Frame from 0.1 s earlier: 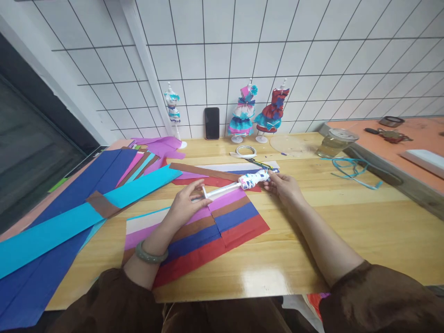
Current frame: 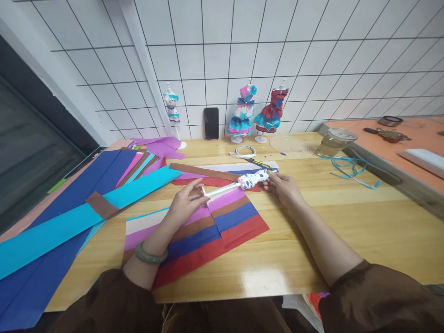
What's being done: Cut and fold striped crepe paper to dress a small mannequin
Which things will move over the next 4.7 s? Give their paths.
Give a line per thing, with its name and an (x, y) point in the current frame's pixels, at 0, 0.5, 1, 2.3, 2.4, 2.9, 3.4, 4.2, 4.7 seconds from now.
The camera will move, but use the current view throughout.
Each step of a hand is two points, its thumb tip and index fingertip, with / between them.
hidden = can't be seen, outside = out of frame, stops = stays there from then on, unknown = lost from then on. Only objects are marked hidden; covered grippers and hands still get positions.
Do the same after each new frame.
small white mannequin with blue and purple markings: (246, 182) (246, 182) (245, 181) (171, 154) (165, 154) (163, 160) stops
multicolored striped crepe paper sheet: (201, 231) (201, 231) (201, 231) (201, 231) (201, 231) (201, 231) (201, 231) (219, 220) (219, 221)
left hand: (208, 199)/(202, 179) (207, 196)/(203, 178) (207, 195)/(203, 179) (182, 184)/(182, 185) (179, 185)/(180, 186) (177, 190)/(176, 188) (185, 195)/(182, 201) (221, 210)/(224, 198) (230, 219)/(229, 213)
right hand: (267, 171)/(267, 176) (267, 172)/(267, 177) (266, 172)/(266, 176) (173, 128)/(167, 107) (194, 143)/(189, 127) (233, 241)/(227, 223) unknown

